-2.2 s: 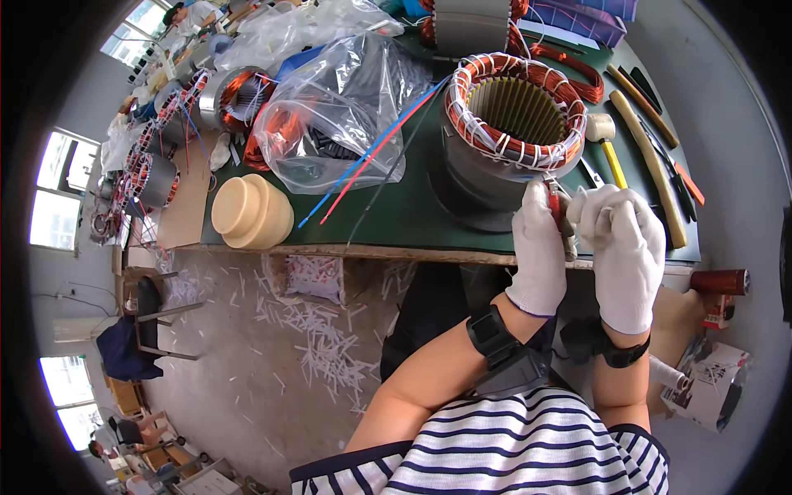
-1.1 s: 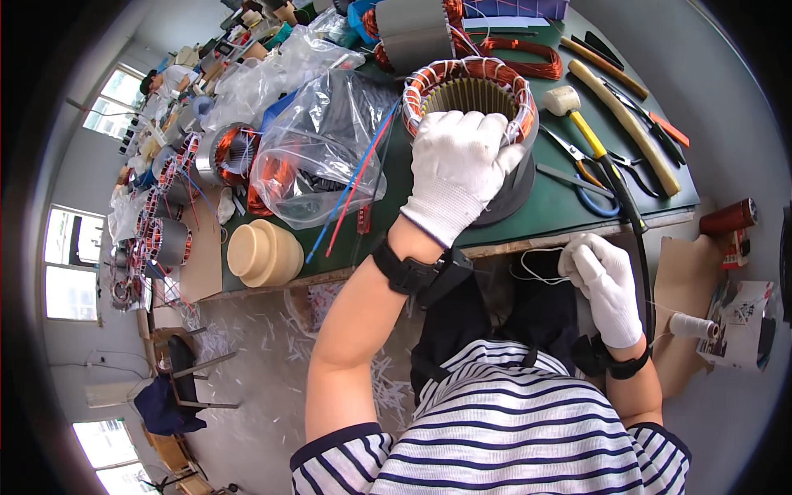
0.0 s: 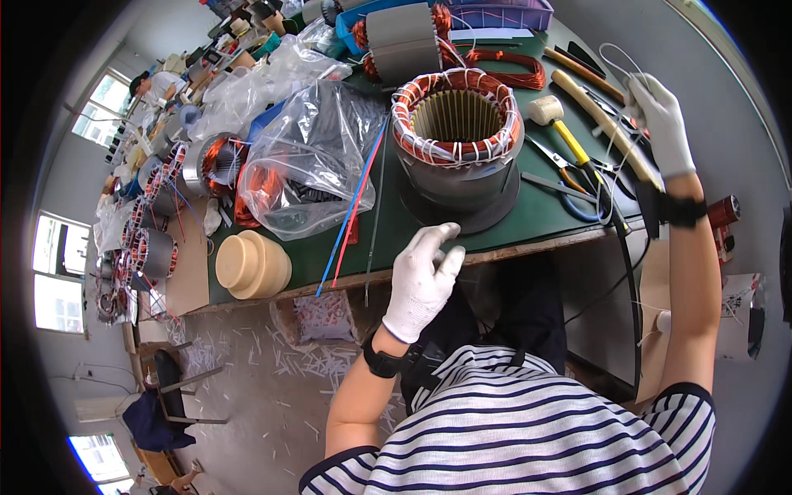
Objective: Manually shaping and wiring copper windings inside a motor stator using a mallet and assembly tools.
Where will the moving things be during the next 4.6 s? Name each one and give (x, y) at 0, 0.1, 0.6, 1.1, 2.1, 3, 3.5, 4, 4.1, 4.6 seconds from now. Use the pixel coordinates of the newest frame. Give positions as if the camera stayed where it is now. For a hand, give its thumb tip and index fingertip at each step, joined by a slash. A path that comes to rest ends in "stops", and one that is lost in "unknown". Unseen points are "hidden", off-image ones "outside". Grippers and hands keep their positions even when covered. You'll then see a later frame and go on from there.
motor stator with laced copper windings and lead wires: (458, 139) (458, 139) (456, 125) (454, 136) (455, 138) (454, 141) (475, 139) stops
beige stepped shaping plug: (252, 265) (252, 265) (252, 265) (252, 265) (252, 265) (252, 265) (260, 278) (406, 98) (428, 107) (432, 113)
white binding string: (621, 130) (624, 117) (582, 130) stops
dark round turntable base: (462, 208) (462, 208) (489, 204) (455, 211) (464, 215) hidden hidden hidden (510, 118) (510, 118)
left hand: (457, 252)/(454, 229) (456, 236)/(452, 211) (500, 162)/(478, 133) (488, 333)/(500, 320) (445, 163)/(442, 130) (477, 193)/(471, 166) (268, 284)/(221, 259) (413, 123)/(340, 59) (454, 135)/(401, 62) (447, 144)/(411, 61)
right hand: (631, 81)/(622, 85) (631, 67)/(625, 71) (619, 109)/(611, 81) (506, 218)/(522, 167) (496, 154)/(486, 134) (557, 237)/(554, 229) (576, 219)/(575, 217) (604, 189)/(601, 187) (612, 195)/(609, 194) (608, 146)/(614, 148)

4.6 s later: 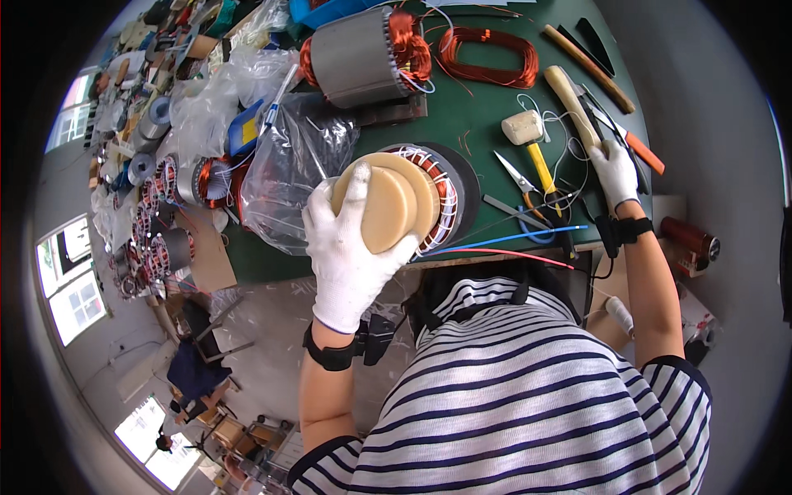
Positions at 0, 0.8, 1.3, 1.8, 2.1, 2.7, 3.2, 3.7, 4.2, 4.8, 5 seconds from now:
motor stator with laced copper windings and lead wires: (429, 198) (429, 198) (429, 198) (429, 198) (429, 198) (440, 189) (425, 185) (418, 190) (417, 190) (415, 183) (412, 184)
beige stepped shaping plug: (386, 204) (385, 206) (387, 200) (397, 196) (388, 203) (401, 201) (412, 216) (411, 221) (412, 216) (411, 214) (409, 210)
mallet with yellow handle: (537, 158) (537, 158) (554, 122) (554, 98) (479, 149) (530, 175) (517, 189) (481, 129) (474, 134) (542, 153) (518, 169)
dark round turntable base: (468, 192) (468, 192) (468, 192) (463, 180) (460, 174) (454, 159) (421, 148) (410, 148) (404, 146) (408, 146) (402, 148)
left hand: (399, 236)/(359, 164) (411, 236)/(355, 170) (424, 233)/(338, 196) (440, 227)/(340, 195) (426, 230)/(327, 195) (424, 246)/(384, 168) (415, 269)/(419, 196) (428, 280)/(440, 229) (422, 275)/(444, 234) (431, 265)/(437, 203) (429, 264)/(448, 234)
right hand: (592, 148)/(601, 146) (603, 153)/(617, 127) (571, 147)/(574, 135) (502, 163)/(496, 157) (509, 176)/(519, 163) (536, 196)/(532, 201) (520, 200)/(516, 182) (492, 132)/(488, 115) (481, 138)/(481, 127) (543, 164)/(539, 159) (527, 173)/(524, 163)

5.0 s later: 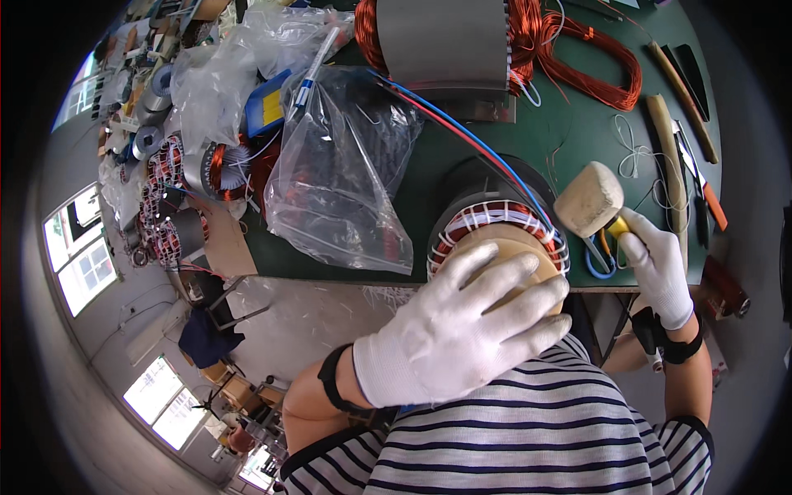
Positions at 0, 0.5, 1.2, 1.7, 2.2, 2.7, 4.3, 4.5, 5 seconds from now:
motor stator with laced copper windings and lead wires: (497, 223) (488, 223) (502, 223) (494, 253) (494, 253) (442, 222) (487, 231) stops
beige stepped shaping plug: (501, 272) (489, 275) (493, 284) (315, 296) (300, 273) (300, 273) (236, 359) (416, 394) (466, 322)
mallet with yellow handle: (615, 225) (571, 136) (722, 206) (632, 192) (636, 206) (636, 206) (636, 206) (636, 206) (631, 190)
dark round turntable base: (491, 174) (474, 178) (497, 185) (515, 197) (529, 207) (540, 216) stops
left hand: (519, 346)/(550, 324) (527, 335)/(553, 321) (500, 320)/(483, 250) (316, 318)/(249, 269) (426, 294)/(407, 277) (472, 276)/(452, 253) (248, 376)/(185, 344) (425, 376)/(350, 311) (466, 300)/(425, 253)
right hand: (624, 233)/(618, 213) (585, 144)/(574, 121) (727, 232)/(712, 202) (634, 204)/(631, 194) (584, 255)/(584, 243) (537, 215)/(530, 226) (612, 249)/(615, 236) (619, 241)/(620, 232) (631, 222)/(640, 212)

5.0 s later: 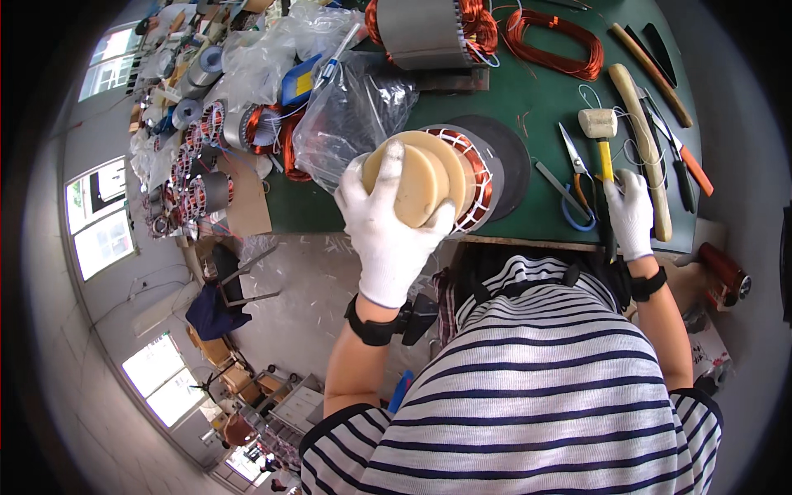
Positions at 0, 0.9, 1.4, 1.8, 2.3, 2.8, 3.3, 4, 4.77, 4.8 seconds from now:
motor stator with laced copper windings and lead wires: (468, 178) (468, 178) (477, 181) (470, 180) (486, 156) (484, 156) (495, 162) (504, 174) stops
beige stepped shaping plug: (416, 181) (317, 206) stops
mallet with yellow handle: (604, 153) (553, 176) (503, 198) (512, 161) (519, 183) (528, 65) (540, 185) (555, 188) (555, 107) (561, 69)
dark round turntable base: (510, 163) hidden hidden hidden hidden hidden hidden (428, 156) stops
left hand: (433, 205)/(394, 143) (331, 209)/(292, 207) (486, 248)/(409, 199) (474, 247)/(404, 191) (485, 227)/(412, 170) (471, 230)/(410, 159) (468, 227)/(421, 142) (479, 242)/(422, 165) (484, 249)/(421, 169) (482, 248)/(419, 170)
right hand: (607, 182)/(616, 174) (560, 200)/(566, 201) (522, 218)/(538, 214) (533, 183)/(536, 179) (535, 203)/(543, 198) (550, 121)/(544, 117) (560, 203)/(572, 196) (577, 207)/(590, 200) (568, 149)/(582, 145) (567, 126)/(580, 128)

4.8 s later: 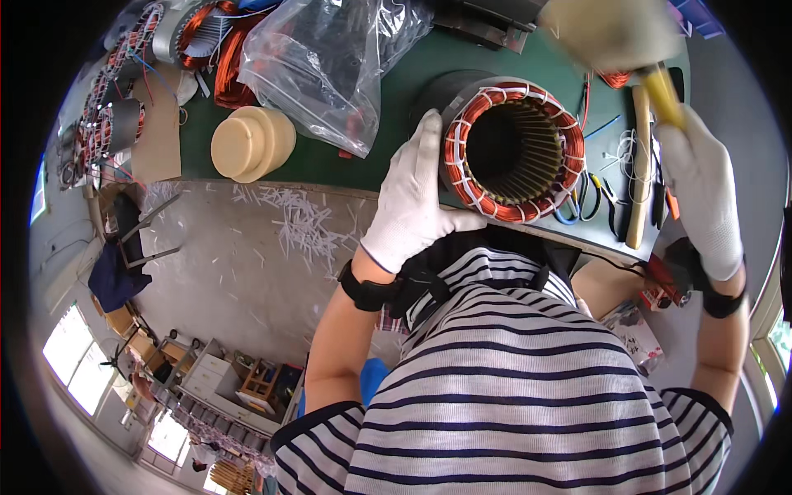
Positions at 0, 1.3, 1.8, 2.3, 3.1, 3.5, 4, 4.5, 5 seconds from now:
motor stator with laced copper windings and lead wires: (511, 151) (503, 147) (503, 147) (503, 147) (503, 147) (503, 147) (503, 147) (503, 147) (472, 131)
beige stepped shaping plug: (252, 144) (252, 144) (254, 140) (553, 168) (495, 143) (533, 151) (319, 126) (243, 153) (243, 153)
mallet with yellow handle: (658, 87) (610, 148) (638, 150) (682, 213) hidden (721, 183) (640, 159) stops
dark round turntable base: (436, 99) (512, 137) stops
left hand: (477, 226)/(432, 112) (425, 190)/(405, 104) (261, 139)/(206, 123) (534, 219)/(544, 87) (528, 210)/(433, 96) (527, 196)/(530, 85) (334, 160)/(206, 99) (317, 140)/(280, 109) (536, 197)/(514, 160)
right hand: (652, 142)/(656, 148) (595, 168)/(601, 176) (589, 158)/(583, 172) (619, 195)/(608, 210) (692, 212)/(688, 194) (683, 183)/(662, 189) (623, 169)/(610, 185) (554, 168)/(536, 176) (542, 151)/(516, 164)

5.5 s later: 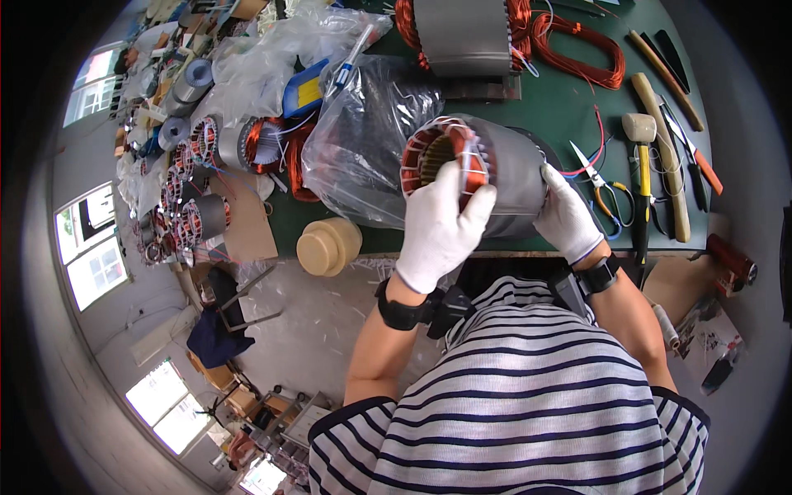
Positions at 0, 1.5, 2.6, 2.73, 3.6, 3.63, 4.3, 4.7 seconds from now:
motor stator with laced copper windings and lead wires: (480, 173) (533, 188) stops
beige stepped shaping plug: (329, 246) (251, 299) (594, 217) (579, 215) (563, 210) (559, 212) (529, 226) (535, 220)
mallet with yellow handle: (642, 160) (638, 159) (635, 154) (637, 152) (607, 174) (607, 187) (590, 209) (652, 143)
left hand: (491, 188)/(473, 178) (250, 304)/(207, 298) (527, 220)/(497, 135) (537, 224)/(439, 148) (533, 213)/(487, 138) (532, 215)/(485, 142) (550, 239)/(469, 153) (553, 217)/(503, 136)
right hand: (546, 165)/(522, 159) (641, 202)/(645, 193) (633, 179)/(640, 173) (640, 179)/(643, 169) (615, 206)/(612, 171) (620, 208)/(617, 172) (614, 218)/(608, 177) (656, 175)/(651, 149)

